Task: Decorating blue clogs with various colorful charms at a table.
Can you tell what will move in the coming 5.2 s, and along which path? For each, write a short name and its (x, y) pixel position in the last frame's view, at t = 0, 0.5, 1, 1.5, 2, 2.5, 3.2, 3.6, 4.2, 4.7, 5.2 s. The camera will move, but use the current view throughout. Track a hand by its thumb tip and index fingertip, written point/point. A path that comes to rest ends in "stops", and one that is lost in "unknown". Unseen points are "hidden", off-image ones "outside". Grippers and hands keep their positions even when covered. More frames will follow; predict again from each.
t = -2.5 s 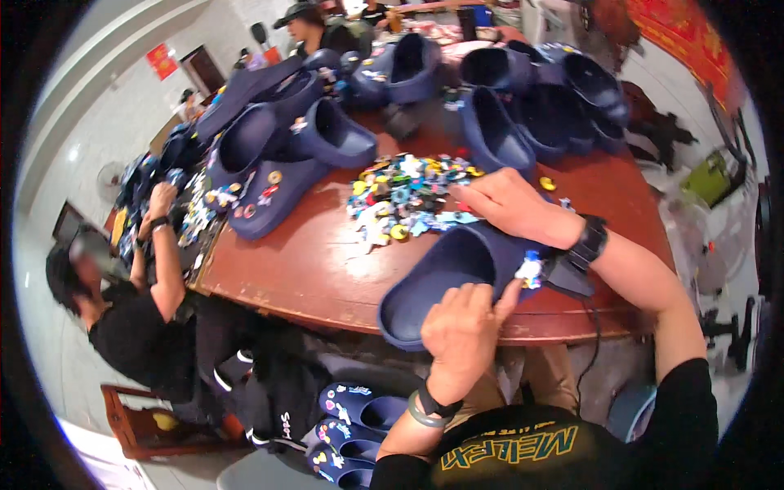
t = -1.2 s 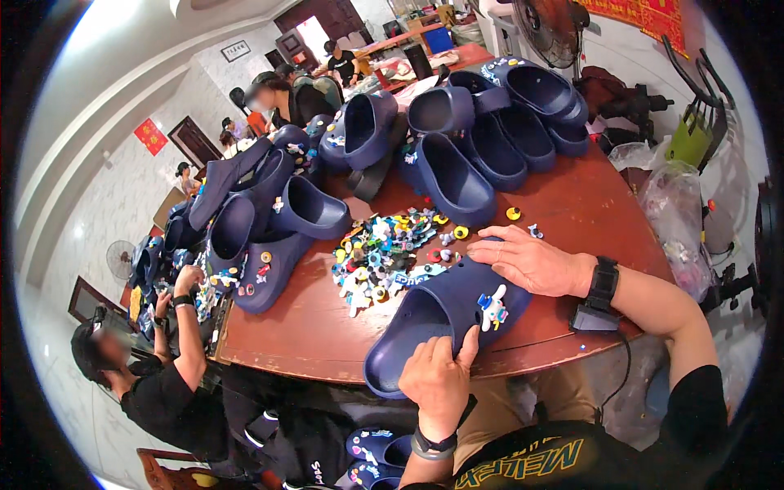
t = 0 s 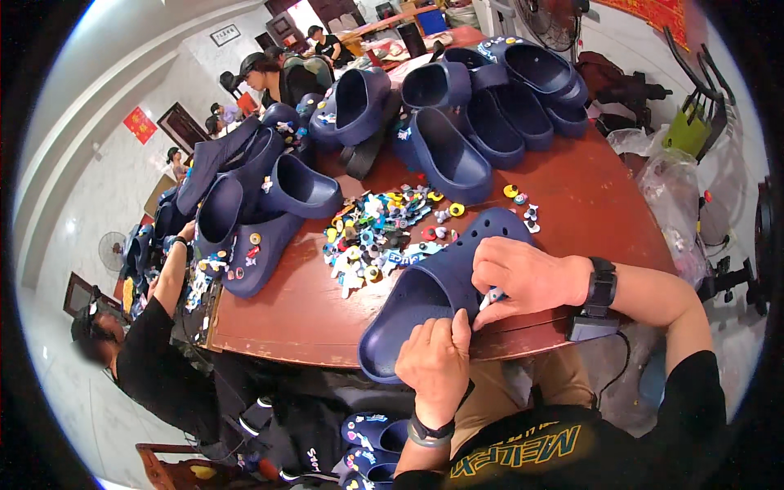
navy blue clog: (443, 292) (446, 288) (450, 292) (465, 311) (460, 319) (460, 319) (460, 317) (461, 317) (448, 305) (448, 296) (447, 296)
white and blue rabbit charm: (492, 296) (493, 272) (493, 248) (531, 176) hidden hidden hidden hidden (538, 192) stops
blue Alice banner charm: hidden hidden hidden hidden hidden hidden (431, 247) (431, 235) (485, 321) (469, 318) (466, 318)
left hand: (453, 311)/(448, 335) (460, 310)/(450, 337) (452, 312)/(443, 341) (445, 351)/(424, 374) (452, 359)/(428, 376) (458, 358)/(434, 373) (445, 340)/(421, 366) (447, 338)/(426, 365) (466, 336)/(430, 357) (474, 319)/(452, 320) (474, 316)/(453, 317)
right hand: (482, 329)/(488, 289) (481, 337)/(505, 309) (477, 241)/(487, 221) (513, 166)/(527, 173) (499, 205)/(498, 200) (436, 264)/(415, 255) (449, 252)/(429, 246) (448, 225)/(432, 226) (506, 319)/(500, 314) (497, 320)/(495, 308) (497, 323)/(490, 315)

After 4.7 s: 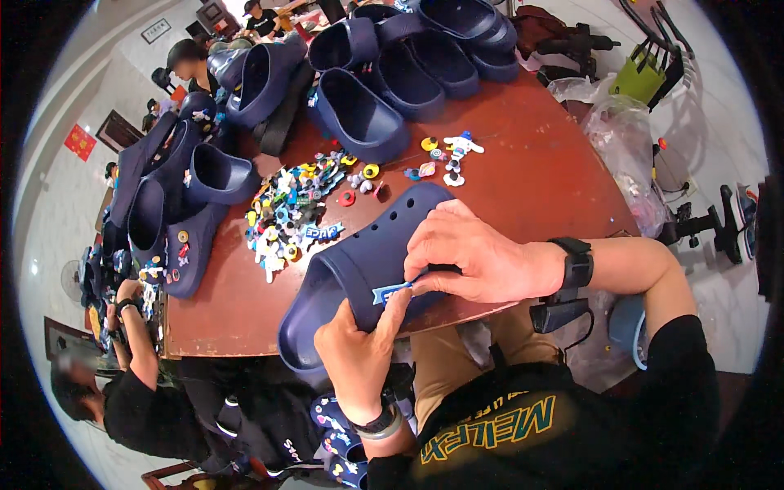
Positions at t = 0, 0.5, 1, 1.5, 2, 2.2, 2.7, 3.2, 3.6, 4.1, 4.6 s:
navy blue clog: (368, 269) (366, 270) (361, 281) (363, 278) (376, 273) (377, 277) (366, 285) (364, 285) (357, 289) (365, 288) (367, 285)
white and blue rabbit charm: (463, 143) (463, 143) (463, 143) (463, 143) (461, 144) (461, 115) (390, 225) (373, 230) stops
blue Alice banner charm: (392, 292) (388, 293) (410, 277) (415, 280) (408, 295) (421, 307) (414, 292) (414, 282) (415, 287) (418, 283) (409, 284)
left hand: (399, 292)/(377, 295) (398, 288)/(377, 292) (407, 289)/(384, 304) (414, 290)/(380, 321) (403, 301)/(378, 308) (411, 316)/(390, 317) (412, 299)/(386, 313) (411, 287)/(379, 319) (415, 290)/(379, 325) (412, 291)/(380, 316) (408, 290)/(378, 304)
right hand: (423, 291)/(418, 278) (424, 294)/(413, 287) (461, 290)/(429, 279) (448, 236)/(445, 231) (469, 150)/(450, 142) (467, 114)/(458, 105) (406, 224)/(389, 211) (406, 229)/(381, 222) (404, 244)/(385, 232) (391, 247)/(381, 237) (386, 225)/(376, 223)

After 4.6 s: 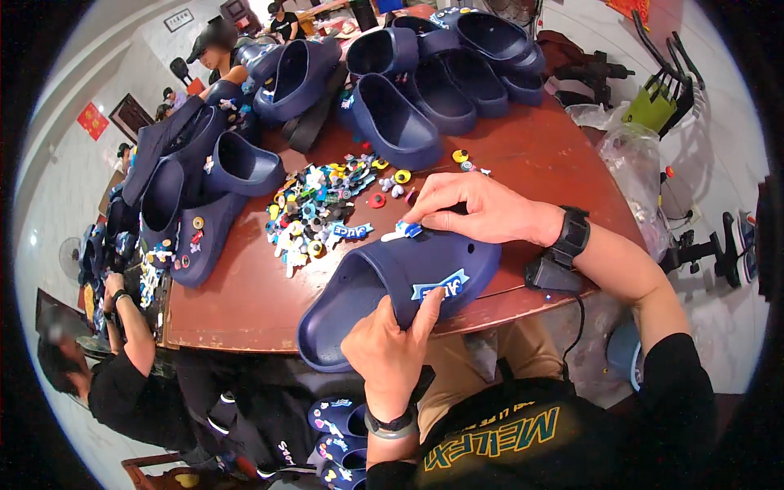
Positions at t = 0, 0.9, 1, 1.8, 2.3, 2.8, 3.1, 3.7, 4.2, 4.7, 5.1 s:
navy blue clog: (398, 284) (400, 275) (399, 274) (386, 289) (409, 264) (394, 282) stops
white and blue rabbit charm: (405, 229) (404, 228) (403, 228) (402, 237) (407, 225) (418, 224) (417, 220) (419, 223) (415, 228) (416, 228) (421, 223)
blue Alice banner charm: (440, 285) (423, 292) (421, 292) (428, 298) (432, 284) (450, 279) (446, 276) (445, 280) (437, 289) (440, 288) (447, 280)
left hand: (438, 291)/(407, 304) (417, 293)/(393, 294) (414, 294)/(390, 295) (423, 301)/(399, 299) (427, 287)/(402, 284) (439, 282)/(408, 303) (436, 279)/(409, 295) (437, 283)/(405, 302) (426, 292)/(401, 297) (428, 291)/(402, 297) (439, 281)/(402, 307)
right hand: (423, 226)/(412, 224) (427, 225)/(420, 221) (424, 226)/(419, 221) (444, 257)/(446, 242) (415, 239)/(411, 235) (485, 208)/(475, 197) (499, 213)/(495, 204) (496, 257)/(471, 219) unknown

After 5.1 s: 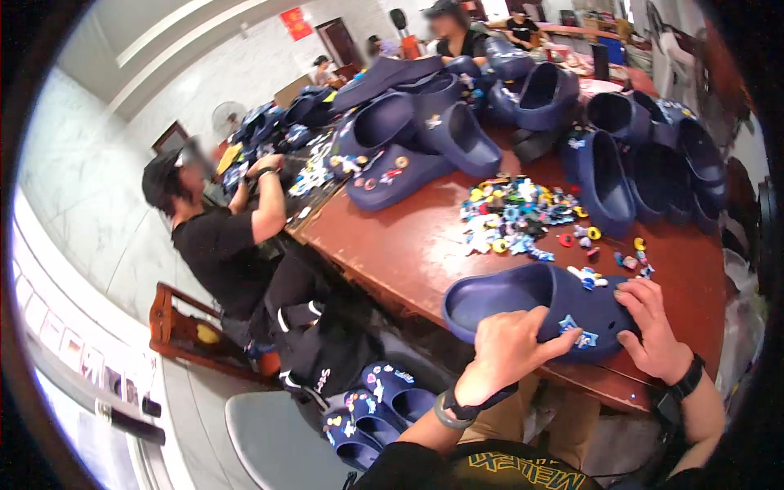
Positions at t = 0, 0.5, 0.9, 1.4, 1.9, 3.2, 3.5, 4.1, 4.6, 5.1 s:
white and blue rabbit charm: (588, 278) (588, 276) (583, 279) (565, 279) (569, 277) (582, 281) (580, 280) (583, 282) stops
blue Alice banner charm: (579, 333) (581, 331) (570, 335) (547, 336) (552, 335) (569, 341) (567, 339) (572, 339) stops
small white figure charm: hidden hidden hidden (630, 255) (633, 264) (610, 289) (609, 286) (615, 293) stops
left hand: (573, 330)/(535, 333) (576, 329)/(538, 334) (563, 334)/(525, 335) (541, 332)/(523, 321) (546, 331)/(529, 322) (560, 339)/(520, 343) (562, 338)/(519, 343) (569, 339)/(522, 344) (575, 338)/(530, 340) (573, 336)/(530, 337)
right hand: (620, 340)/(621, 299) (623, 336)/(621, 295) (627, 317)/(626, 289) (644, 259)/(645, 254) (637, 269)/(635, 266) (615, 310)/(610, 297) (622, 305)/(615, 296) (608, 295)/(604, 297) (610, 298)/(606, 290) (636, 281)/(638, 262)

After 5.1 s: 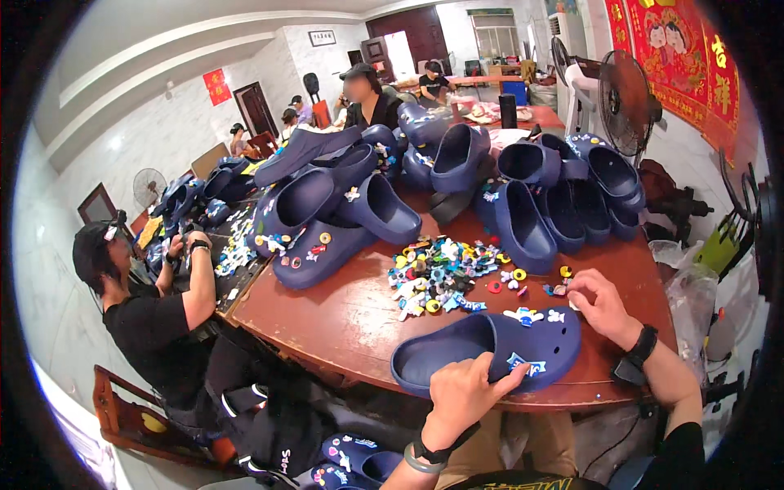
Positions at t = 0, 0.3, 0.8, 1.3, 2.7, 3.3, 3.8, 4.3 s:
navy blue clog: (490, 350) (484, 349) (486, 348) (485, 349) (470, 334) stops
blue Alice banner charm: (527, 365) (519, 367) (517, 368) (517, 369) (510, 339) stops
left hand: (524, 366)/(483, 379) (516, 368)/(477, 381) (512, 369)/(474, 383) (510, 369)/(473, 381) (491, 366)/(476, 351) (518, 403)/(506, 391) (525, 410)/(518, 397) (574, 467)/(587, 452)
right hand: (569, 303)/(568, 286) (567, 307)/(565, 283) (566, 313)/(562, 305) (568, 310)/(565, 303) (544, 286)/(543, 280) (561, 283)/(557, 278) (535, 284)/(526, 273) (564, 291)/(562, 291)

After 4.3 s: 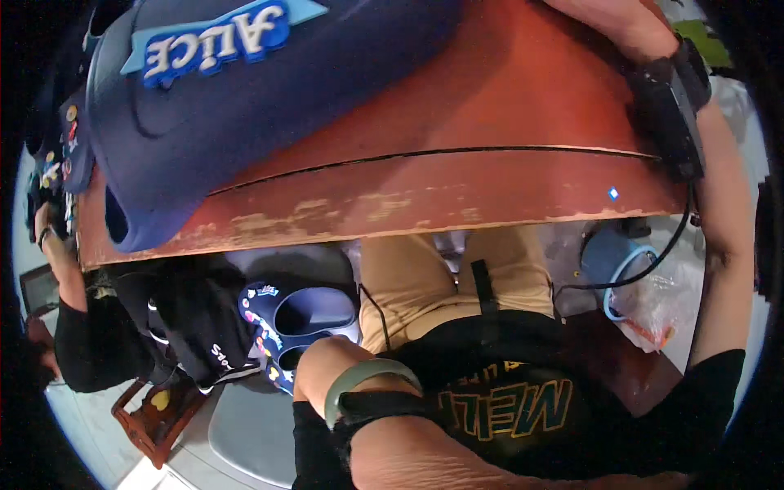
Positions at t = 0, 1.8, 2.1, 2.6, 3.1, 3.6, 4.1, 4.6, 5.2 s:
navy blue clog: (239, 86) (239, 86) (239, 86) (266, 60) (258, 64) (245, 64) (266, 61) (277, 58) (265, 75)
blue Alice banner charm: (218, 42) (218, 42) (218, 42) (289, 80) (365, 14) (334, 18) (349, 27) (286, 102) (337, 67)
small pink and blue charm: hidden hidden hidden outside hidden hidden hidden (380, 45) (412, 18)
right hand: outside outside outside outside (464, 1)/outside outside outside outside outside

